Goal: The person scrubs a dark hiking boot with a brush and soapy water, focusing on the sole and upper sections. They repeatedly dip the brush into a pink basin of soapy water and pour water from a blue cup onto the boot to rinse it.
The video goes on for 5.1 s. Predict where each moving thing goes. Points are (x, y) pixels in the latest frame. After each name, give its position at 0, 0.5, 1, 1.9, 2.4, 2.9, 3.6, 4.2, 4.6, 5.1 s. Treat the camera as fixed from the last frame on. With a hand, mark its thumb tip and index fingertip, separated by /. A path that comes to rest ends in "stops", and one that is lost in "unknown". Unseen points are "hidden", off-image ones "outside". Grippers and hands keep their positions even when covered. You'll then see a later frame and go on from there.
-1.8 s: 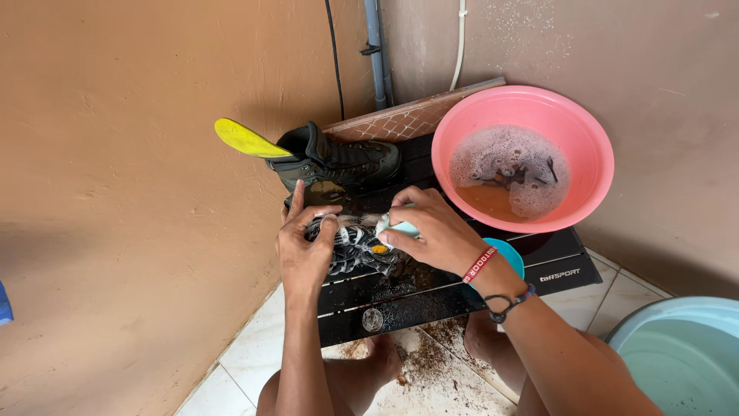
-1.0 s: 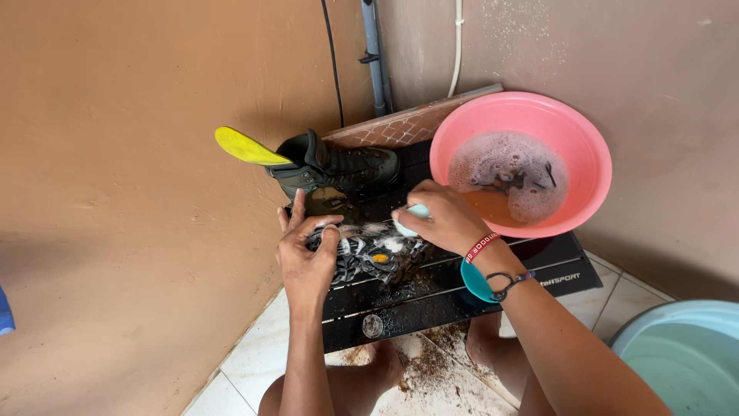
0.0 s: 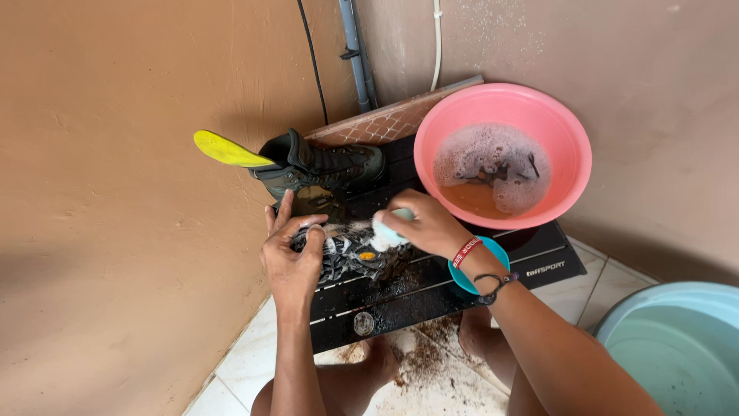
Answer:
soapy dark hiking boot: (344, 240) (330, 238) (331, 237) (316, 236) (324, 237) (337, 231) (330, 232) (346, 204) (348, 207) (345, 211)
pale mint scrub brush: (391, 228) (396, 226) (367, 228) (343, 245) (349, 216) (367, 196) (358, 220) (488, 173) (474, 182) (475, 183)
left hand: (315, 231)/(327, 215) (308, 247)/(277, 190) (310, 236)/(290, 186) (344, 283)/(297, 198) (339, 270)/(287, 191) (356, 269)/(300, 187) (353, 272)/(305, 193) (351, 227)/(305, 193) (356, 236)/(308, 196) (355, 235)/(307, 196)
right hand: (380, 212)/(391, 225) (389, 211)/(406, 229) (354, 224)/(365, 227) (325, 258)/(340, 245) (331, 225)/(346, 218) (343, 193)/(364, 193) (337, 226)/(352, 215) (470, 156)/(483, 154) (472, 196)/(469, 178) (474, 200)/(467, 182)

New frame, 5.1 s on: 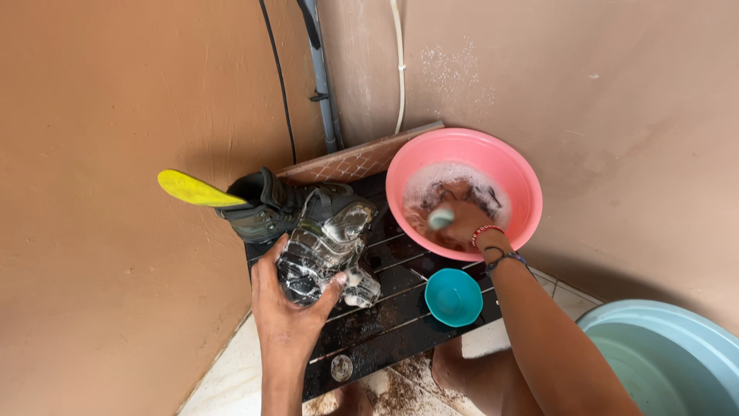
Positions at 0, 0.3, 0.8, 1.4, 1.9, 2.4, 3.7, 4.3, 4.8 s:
soapy dark hiking boot: (328, 251) (333, 251) (316, 249) (301, 255) (316, 253) (308, 283) (328, 237) (318, 269) (319, 272)
pale mint scrub brush: (441, 217) (443, 216) (431, 206) (330, 235) (346, 205) (317, 252) (324, 287) (356, 221) (378, 221)
left hand: (339, 276)/(287, 237) (342, 280)/(289, 236) (324, 276)/(270, 234) (326, 281)/(270, 226) (328, 278)/(278, 229) (338, 294)/(267, 234) (319, 303)/(290, 243) (330, 303)/(287, 254) (325, 294)/(265, 258)
right hand: (441, 233)/(433, 216) (450, 231)/(437, 205) (417, 198)/(419, 184) (313, 257)/(322, 210) (330, 214)/(349, 177) (304, 280)/(296, 229) (310, 316)/(297, 272) (340, 241)/(352, 197) (366, 231)/(368, 199)

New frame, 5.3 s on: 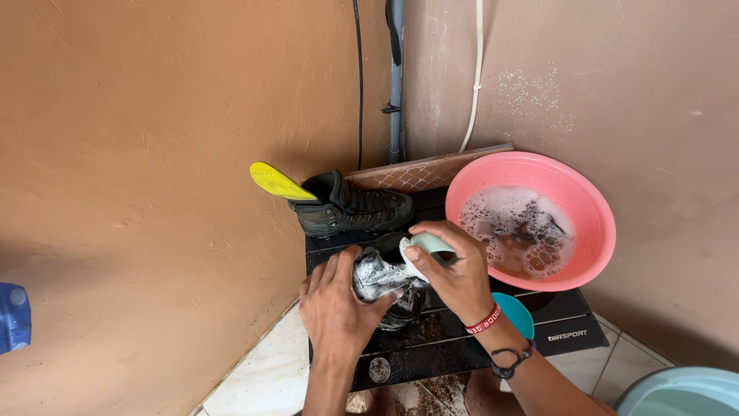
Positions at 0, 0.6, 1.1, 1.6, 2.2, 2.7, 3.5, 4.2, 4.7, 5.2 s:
soapy dark hiking boot: (388, 281) (371, 297) (381, 309) (415, 306) (420, 297) (423, 297) (416, 311) (437, 317) (439, 318) (427, 304)
pale mint scrub brush: (425, 251) (402, 295) (405, 282) (429, 254) (442, 234) (443, 238) (426, 276) (427, 260) (434, 256) (442, 245)
left hand: (396, 296)/(360, 254) (376, 304)/(380, 260) (401, 312)/(386, 270) (409, 325)/(399, 272) (424, 316)/(401, 265) (429, 319)/(403, 267) (434, 330)/(408, 272) (441, 345)/(411, 281) (445, 350)/(415, 283) (434, 330)/(400, 280)
right hand: (408, 247)/(410, 234) (374, 301)/(385, 279) (382, 286)/(390, 268) (409, 259)/(410, 244) (423, 238)/(426, 233) (424, 243)/(426, 239) (401, 288)/(402, 273) (411, 273)/(412, 268) (414, 267)/(420, 259) (423, 246)/(426, 242)

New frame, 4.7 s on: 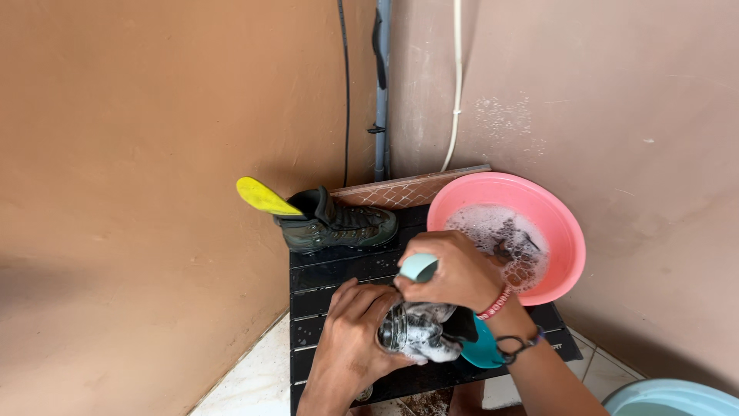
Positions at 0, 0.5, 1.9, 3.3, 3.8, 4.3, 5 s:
soapy dark hiking boot: (423, 329) (410, 316) (380, 298) (374, 307) (384, 300) (386, 309) (370, 317)
pale mint scrub brush: (417, 268) (425, 258) (422, 276) (488, 248) (483, 271) stops
left hand: (428, 361)/(399, 295) (418, 342)/(385, 293) (399, 326)/(367, 276) (335, 313)/(333, 292) (365, 295)/(346, 269) (362, 306)/(358, 286) (370, 344)/(356, 281)
right hand: (398, 280)/(404, 272) (406, 259)/(410, 256) (397, 287)/(407, 278) (473, 236)/(483, 246) (460, 244)/(472, 235) (407, 287)/(403, 285) (371, 308)/(377, 313)

